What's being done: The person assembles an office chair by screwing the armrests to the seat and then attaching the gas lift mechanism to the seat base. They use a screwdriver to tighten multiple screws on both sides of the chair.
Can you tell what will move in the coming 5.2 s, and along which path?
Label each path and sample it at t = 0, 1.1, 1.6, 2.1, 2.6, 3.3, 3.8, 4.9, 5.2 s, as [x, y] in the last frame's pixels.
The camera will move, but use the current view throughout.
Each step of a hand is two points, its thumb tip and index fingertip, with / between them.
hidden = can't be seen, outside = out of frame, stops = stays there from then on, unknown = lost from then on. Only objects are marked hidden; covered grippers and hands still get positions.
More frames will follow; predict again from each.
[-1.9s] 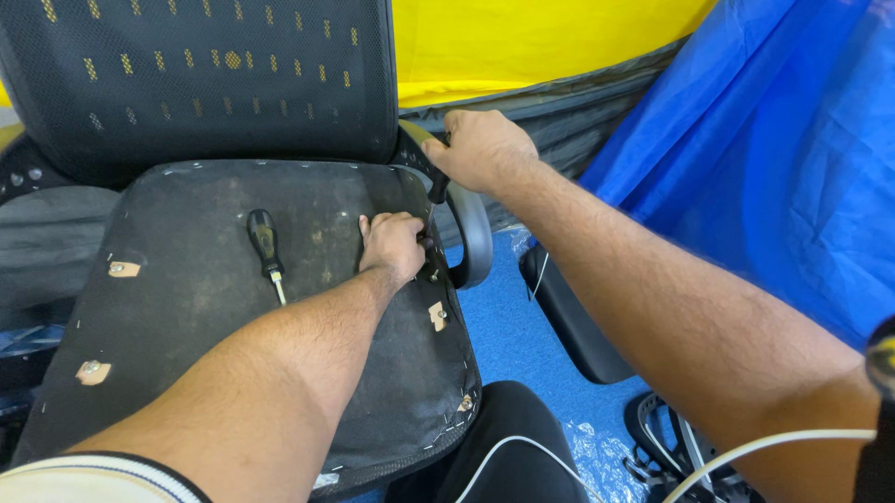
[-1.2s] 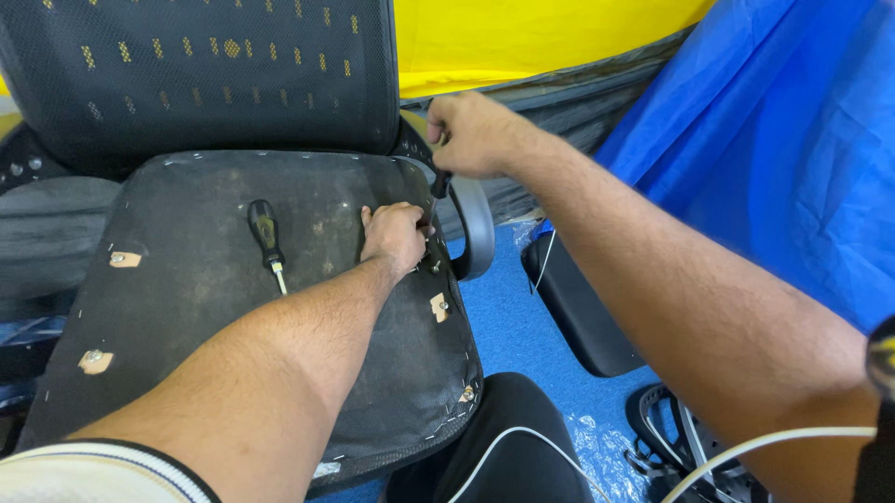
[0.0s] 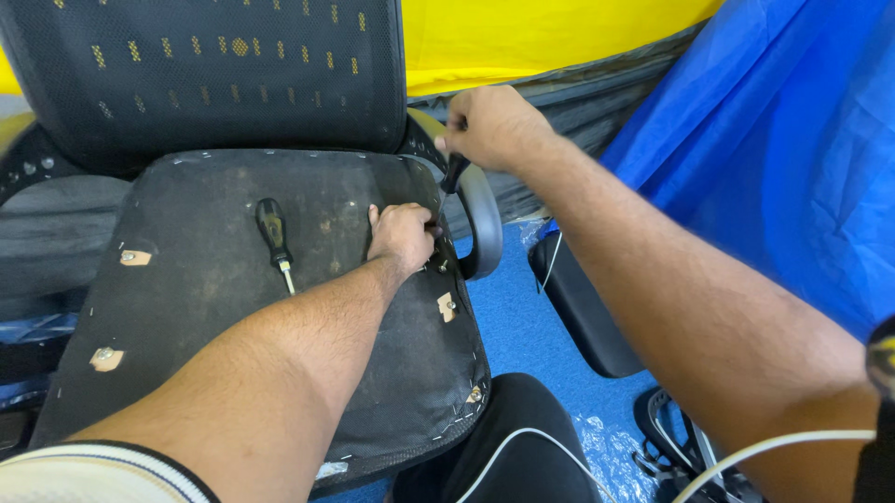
right hand: [442, 146]/[459, 134] [447, 123]/[466, 129] [447, 126]/[467, 125] [447, 123]/[465, 127] [436, 128]/[456, 126] [444, 139]/[446, 125] [419, 140]/[449, 117] [439, 112]/[461, 118] [477, 112]/[464, 116]

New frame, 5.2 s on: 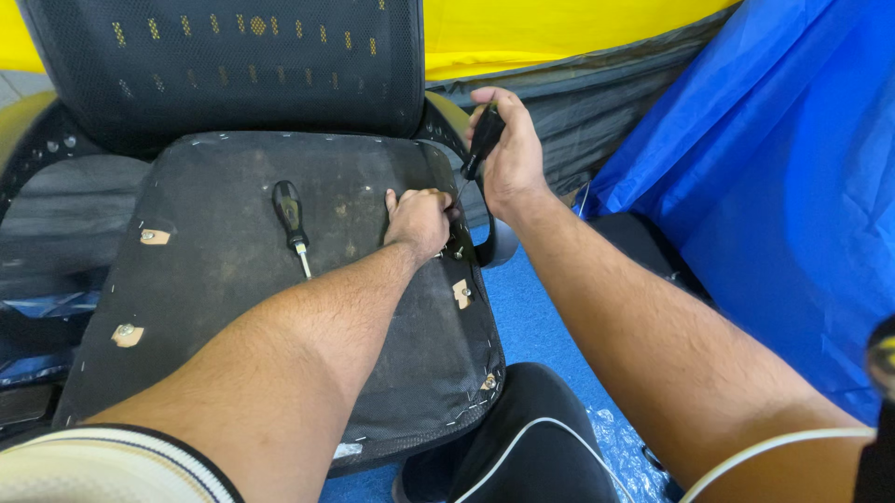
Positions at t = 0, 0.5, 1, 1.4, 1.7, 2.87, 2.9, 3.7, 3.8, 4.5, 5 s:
right hand: [498, 97]/[485, 101] [479, 98]/[477, 93] [476, 104]/[490, 109] [490, 117]/[490, 119] [483, 90]/[481, 102] [476, 108]/[489, 120] [473, 105]/[491, 118] [468, 107]/[482, 112] [470, 99]/[476, 101] [494, 117]/[500, 105] [463, 140]/[478, 113]

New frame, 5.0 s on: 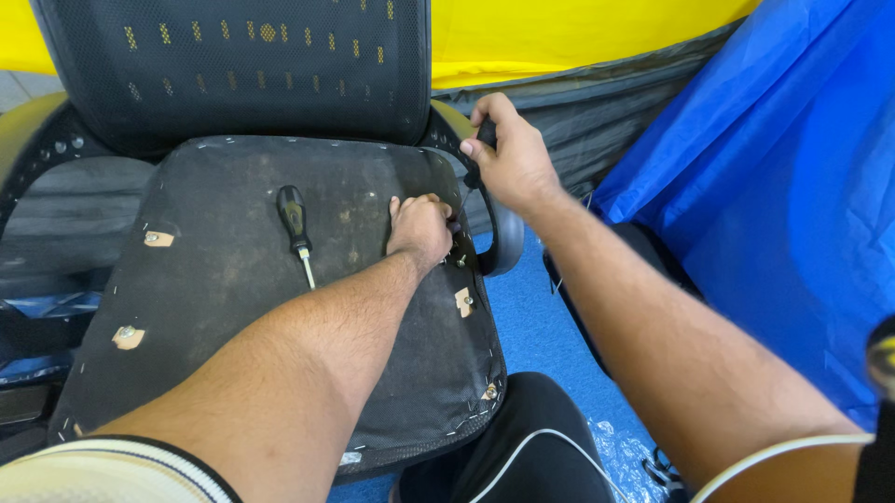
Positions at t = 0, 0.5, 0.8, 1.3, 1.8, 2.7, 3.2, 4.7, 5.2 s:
black-handled screwdriver: [474, 173] [473, 172] [480, 180] [486, 177] [485, 169] [395, 319] [395, 313] [286, 293] [286, 293]
left hand: [447, 229]/[451, 219] [446, 229]/[450, 222] [441, 233]/[450, 224] [444, 234]/[452, 220] [431, 259]/[430, 235] [283, 287]/[262, 249] [266, 306]/[259, 263] outside outside
right hand: [465, 149]/[480, 122] [471, 149]/[476, 115] [481, 164]/[497, 130] [491, 158]/[509, 123] [482, 147]/[508, 116] [385, 373]/[393, 339] [385, 367]/[397, 332] outside outside

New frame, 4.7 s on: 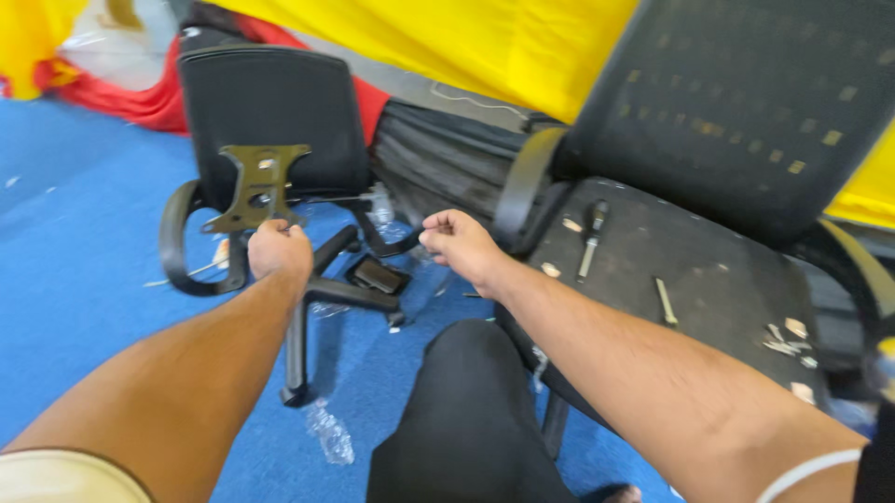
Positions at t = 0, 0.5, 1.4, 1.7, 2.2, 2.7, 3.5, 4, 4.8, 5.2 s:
chair base with gas lift and mounting plate: [280, 231] [288, 240] [303, 267] [310, 293] [323, 312] [328, 316] [274, 281] [227, 268] [206, 168] [303, 190]
left hand: [296, 227]/[279, 225] [259, 205]/[247, 231] [290, 262]/[287, 271] [307, 303]/[304, 308] [336, 245]/[322, 270] [341, 250]/[331, 273] [285, 195]/[294, 204] [230, 150]/[254, 170] outside [105, 273]/[161, 274]
right hand: [423, 239]/[424, 228] [350, 215]/[352, 233] [345, 234]/[340, 259] [349, 281]/[341, 294] [372, 292]/[365, 299] [392, 287]/[360, 313] [339, 292]/[304, 319] [265, 237]/[239, 246] [291, 95]/[259, 113] [368, 80]/[347, 97]

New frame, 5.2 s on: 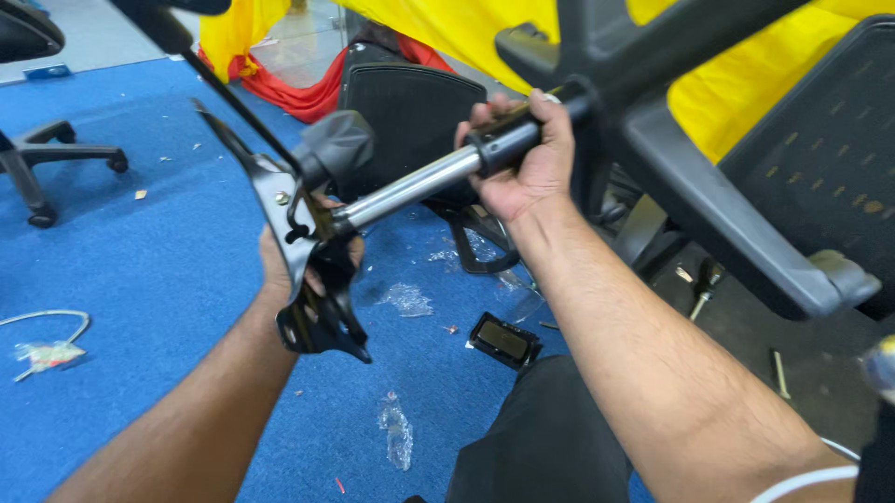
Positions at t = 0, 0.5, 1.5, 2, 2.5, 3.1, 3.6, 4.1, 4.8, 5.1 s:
black-handled screwdriver: [782, 383] hidden hidden hidden hidden [685, 331] stops
chair base with gas lift and mounting plate: [489, 148] [698, 143] outside outside outside outside outside outside outside outside
left hand: [292, 195]/[326, 207] [479, 227]/[514, 236] [661, 320]/[714, 352] [648, 328]/[681, 351] [766, 473]/[765, 440] [679, 375]/[696, 352] [686, 394]/[697, 360] [688, 391]/[693, 359] [686, 388]/[692, 366] [676, 380]/[683, 360]
right hand: [535, 88]/[511, 100] [787, 68]/[756, 78] outside outside outside outside outside outside [770, 444]/[810, 435] [771, 451]/[799, 428]

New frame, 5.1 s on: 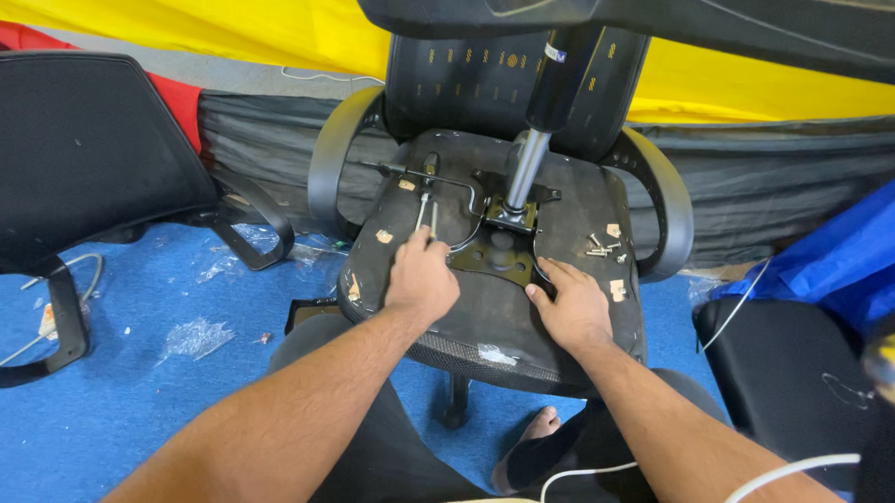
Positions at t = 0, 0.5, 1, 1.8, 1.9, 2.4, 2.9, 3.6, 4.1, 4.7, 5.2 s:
right hand: [530, 288]/[541, 257] [527, 288]/[537, 255] [525, 286]/[535, 254] [521, 287]/[538, 255] [520, 289]/[538, 256] [521, 288]/[539, 260] [523, 286]/[537, 259] [522, 286]/[536, 258] [521, 286]/[537, 258] [522, 284]/[538, 256] [579, 281]/[575, 261]

